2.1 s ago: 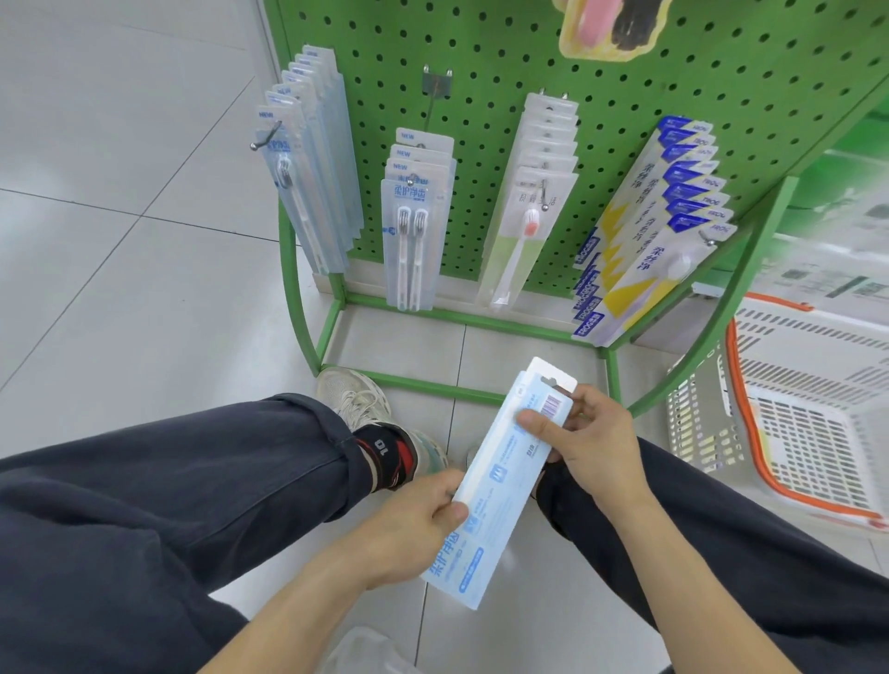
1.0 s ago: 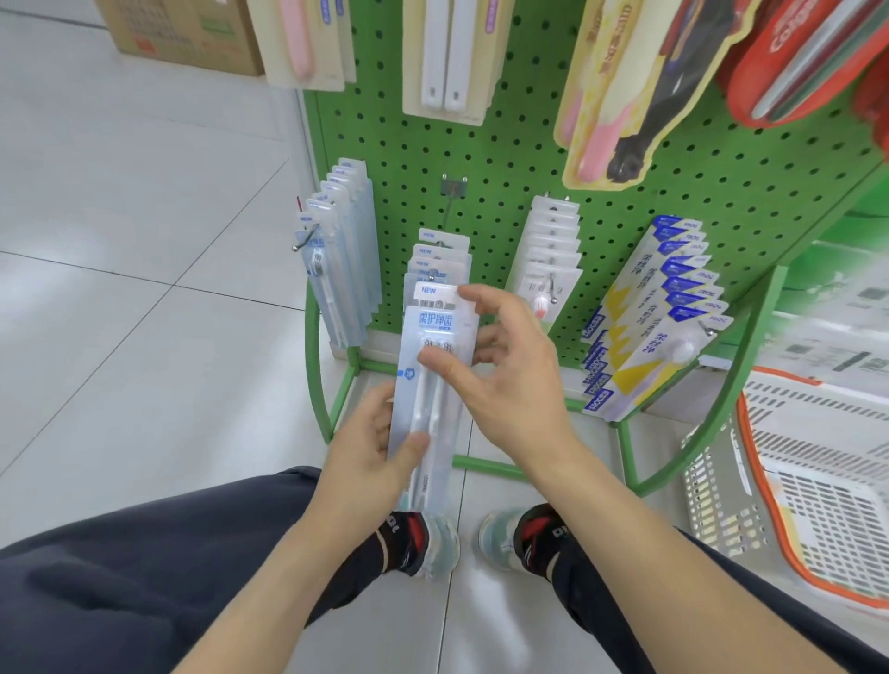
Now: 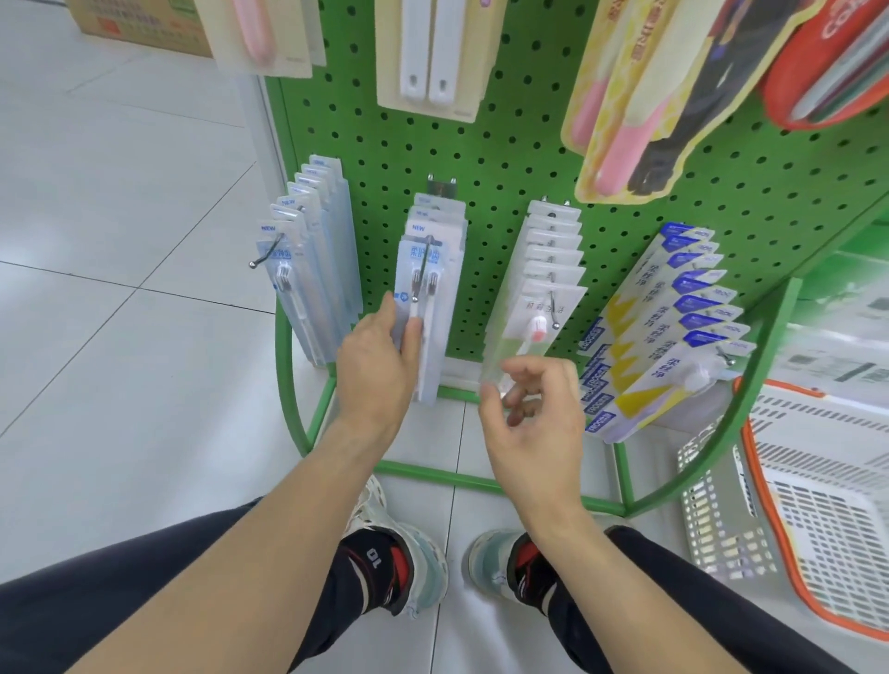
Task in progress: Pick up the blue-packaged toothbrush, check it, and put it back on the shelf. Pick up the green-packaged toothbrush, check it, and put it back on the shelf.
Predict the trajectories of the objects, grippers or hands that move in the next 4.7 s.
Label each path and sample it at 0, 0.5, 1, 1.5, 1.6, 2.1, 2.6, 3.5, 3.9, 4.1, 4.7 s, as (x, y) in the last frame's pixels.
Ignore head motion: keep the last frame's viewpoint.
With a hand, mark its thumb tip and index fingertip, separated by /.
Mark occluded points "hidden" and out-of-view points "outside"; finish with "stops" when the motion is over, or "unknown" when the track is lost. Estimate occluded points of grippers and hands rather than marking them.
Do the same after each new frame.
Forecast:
blue twin toothbrush pack: (424, 317) (421, 297) (425, 289) stops
green-packaged pink toothbrush: (529, 345) (534, 340) (532, 391) (522, 458) (507, 516) outside outside outside (464, 615) (448, 590) (447, 542)
left hand: (409, 312)/(391, 315) (411, 305)/(388, 304) (495, 425)/(504, 403) (474, 473)/(483, 462) (465, 507)/(481, 499) (451, 590)/(459, 579) (480, 673)/(513, 613) (420, 590)/(421, 581) (453, 616)/(453, 608) (433, 588)/(431, 580) (430, 582)/(417, 565)
right hand: (488, 383)/(503, 366) (493, 336)/(551, 325) (492, 382)/(546, 368) (499, 430)/(537, 432) (517, 449)/(531, 459) (481, 574)/(513, 526) (505, 602)/(512, 627) (445, 610)/(466, 597) (467, 597)/(473, 619) (456, 640)/(462, 637) (454, 647)/(461, 592)

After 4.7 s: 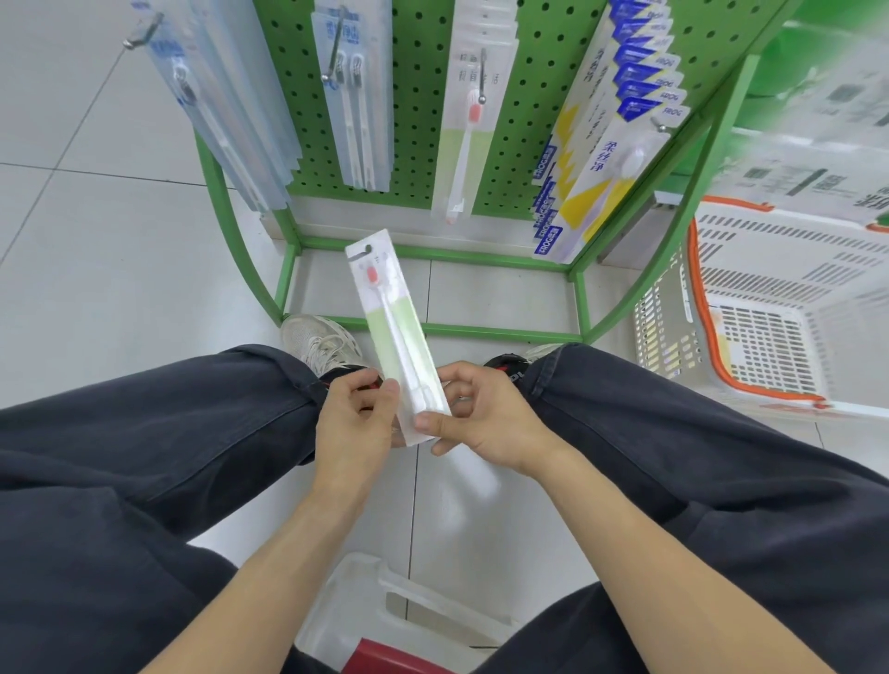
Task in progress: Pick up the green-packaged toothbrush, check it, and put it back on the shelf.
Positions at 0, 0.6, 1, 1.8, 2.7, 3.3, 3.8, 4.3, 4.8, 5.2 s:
green-packaged pink toothbrush: (397, 338) (434, 356) (434, 376) (464, 382) (543, 225) (442, 57) (455, 94) (488, 83) outside outside
green-packaged pink toothbrush: (468, 135) (468, 135) (468, 135) (468, 135) (468, 135) (468, 135) (468, 135) (463, 123) (525, 246) (452, 328)
left hand: (390, 380)/(379, 373) (400, 401)/(425, 389) (429, 415)/(435, 405) (454, 459)/(430, 395) (453, 248)/(464, 223) (429, 129)/(428, 155) (449, 144)/(448, 167) (447, 136)/(427, 165) (471, 181)/(446, 203) (488, 119)/(486, 151)
right hand: (414, 423)/(420, 388) (407, 421)/(409, 363) (426, 405)/(460, 323) (486, 334)/(503, 355) (442, 212)/(485, 112) (502, 82)/(497, 72) (496, 100)/(492, 93) (507, 58)/(505, 50) (574, 109)/(574, 116) (490, 126)/(513, 145)

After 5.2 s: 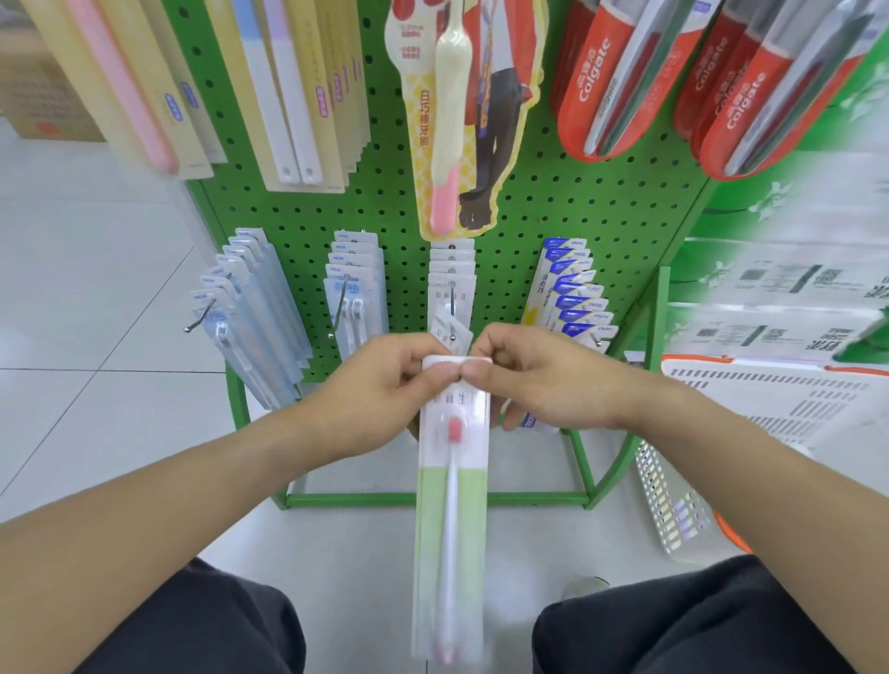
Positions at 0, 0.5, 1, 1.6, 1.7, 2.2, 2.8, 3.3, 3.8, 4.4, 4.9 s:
green-packaged pink toothbrush: (453, 500) (453, 500) (429, 487) (422, 507) (432, 501) (445, 453) (420, 367) (419, 350) (417, 359) (419, 381) (426, 393)
left hand: (455, 364)/(456, 384) (411, 316)/(415, 339) (418, 330)/(425, 375) (434, 361)/(447, 389) (435, 364)/(452, 389) (420, 348)/(430, 385) (371, 301)/(406, 324) (410, 336)/(408, 331) (409, 350)/(422, 376) (409, 371)/(439, 379) (425, 347)/(469, 371)
right hand: (456, 370)/(476, 381) (416, 371)/(428, 370) (429, 341)/(448, 357) (433, 386)/(458, 380) (436, 374)/(459, 380) (430, 348)/(440, 338) (428, 452)/(447, 432) (450, 475)/(417, 411) (477, 479)/(449, 413) (427, 452)/(431, 345) (419, 376)/(482, 268)

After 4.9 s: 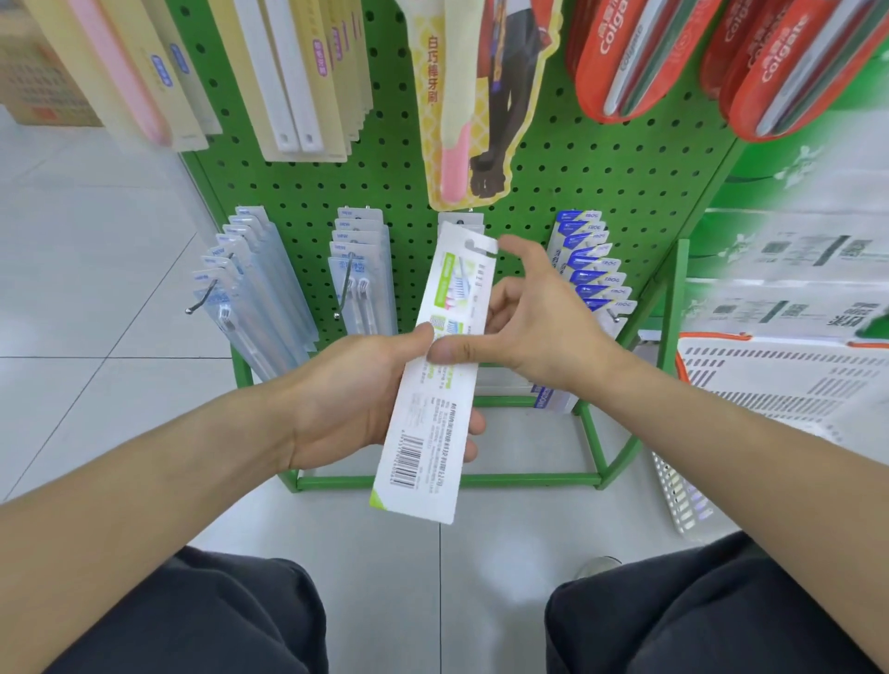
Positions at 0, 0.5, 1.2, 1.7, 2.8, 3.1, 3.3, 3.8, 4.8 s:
green-packaged pink toothbrush: (438, 372) (442, 381) (416, 395) (438, 391) (443, 366) (443, 363) (460, 311) stops
green-packaged blue toothbrush: (461, 273) (461, 273) (461, 273) (461, 273) (459, 276) (476, 326) (499, 330) (518, 399) (465, 438)
left hand: (436, 325)/(481, 349) (447, 395)/(442, 411) (430, 417)/(430, 411) (441, 376)/(431, 364) (432, 354)/(426, 364) (436, 360)/(422, 367) (440, 394)/(420, 393) (485, 380)/(477, 380) (446, 322)/(435, 353)
right hand: (429, 355)/(493, 241) (491, 303)/(523, 293) (492, 324)/(488, 327) (463, 304)/(478, 310) (470, 255)/(472, 251) (487, 258)/(492, 259) (501, 262)/(501, 260) (529, 317)/(517, 313) (465, 320)/(468, 301)

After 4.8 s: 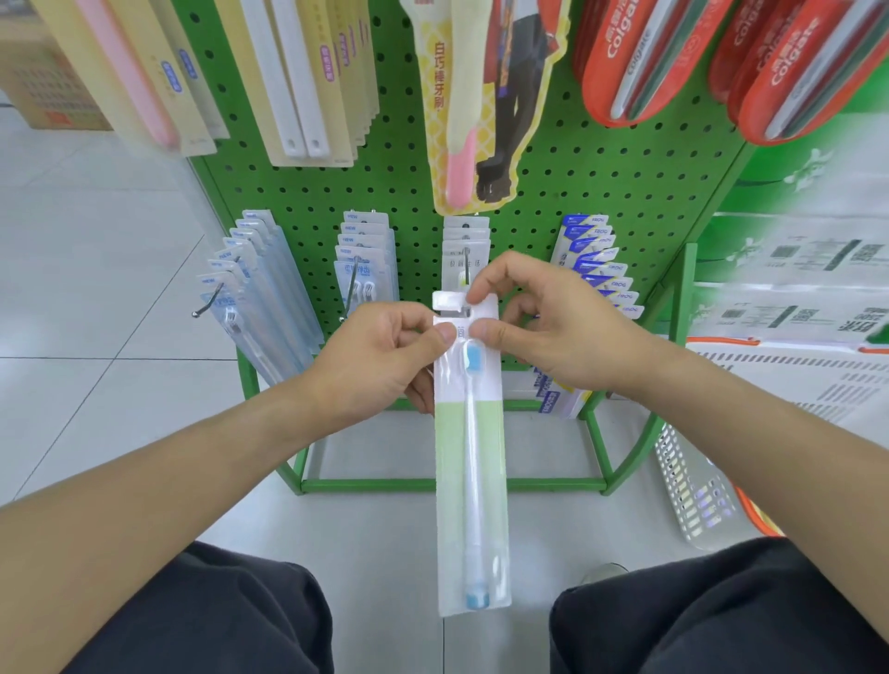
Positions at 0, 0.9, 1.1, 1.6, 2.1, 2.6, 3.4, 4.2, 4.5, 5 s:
green-packaged blue toothbrush: (469, 445) (455, 413) (458, 418) (445, 367) (430, 344) (379, 315) (386, 305) (430, 355) (439, 370) (444, 406)
left hand: (451, 327)/(440, 358) (428, 313)/(443, 357) (418, 305)/(442, 341) (399, 289)/(429, 319) (403, 304)/(416, 325) (366, 310)/(376, 316) (416, 340)/(413, 327) (422, 351)/(461, 357) (429, 368)/(460, 380) (434, 416)/(450, 429)
right hand: (471, 324)/(473, 306) (447, 343)/(435, 297) (443, 316)/(431, 299) (423, 340)/(455, 297) (416, 388)/(426, 394) (426, 404)/(421, 384) (472, 416)/(462, 392) (412, 424)/(440, 341) (425, 380)/(463, 317) (470, 330)/(496, 292)

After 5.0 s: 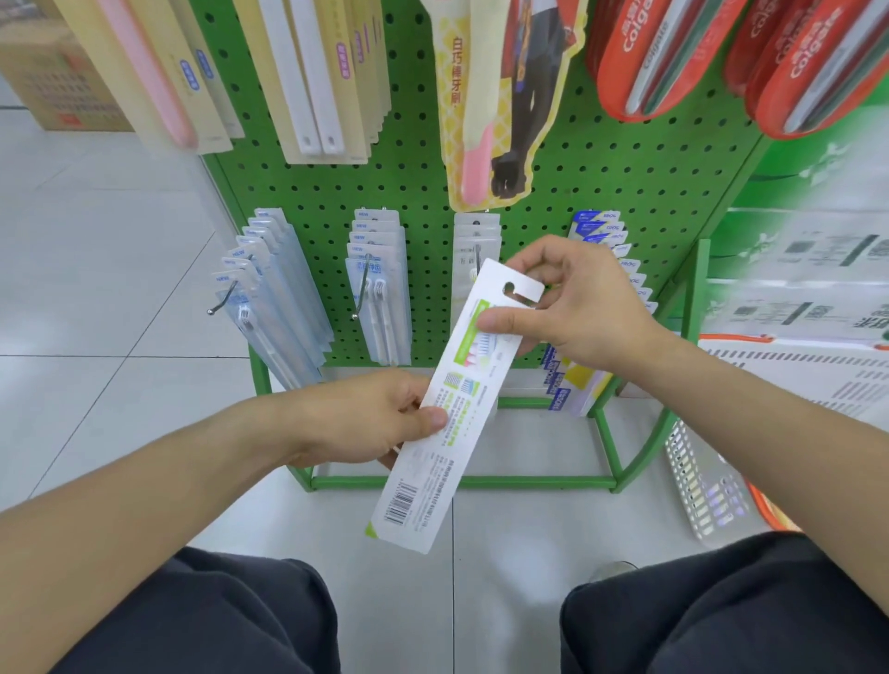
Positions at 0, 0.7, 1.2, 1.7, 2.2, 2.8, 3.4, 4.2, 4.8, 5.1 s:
green-packaged blue toothbrush: (457, 403) (440, 411) (451, 408) (453, 400) (463, 368) (485, 357) (493, 362) hidden hidden hidden
green-packaged lime toothbrush: hidden hidden hidden (478, 261) (478, 261) (477, 264) (545, 343) (507, 444) (502, 444) (512, 427)
left hand: (447, 413)/(463, 426) (451, 414)/(456, 412) (464, 410)/(465, 386) (449, 366)/(451, 374) (463, 325)/(457, 328) (471, 311)/(462, 312) (480, 303)/(496, 276) (491, 303)/(516, 311) (477, 313)/(489, 305) (459, 302)/(478, 316)
right hand: (483, 327)/(509, 289) (471, 326)/(487, 345) (484, 315)/(517, 333) (484, 308)/(505, 329) (517, 233)/(523, 260) (502, 241)/(497, 245) (576, 273)/(563, 275) (491, 289)/(511, 301) (494, 310)/(506, 281) (477, 353)/(480, 315)

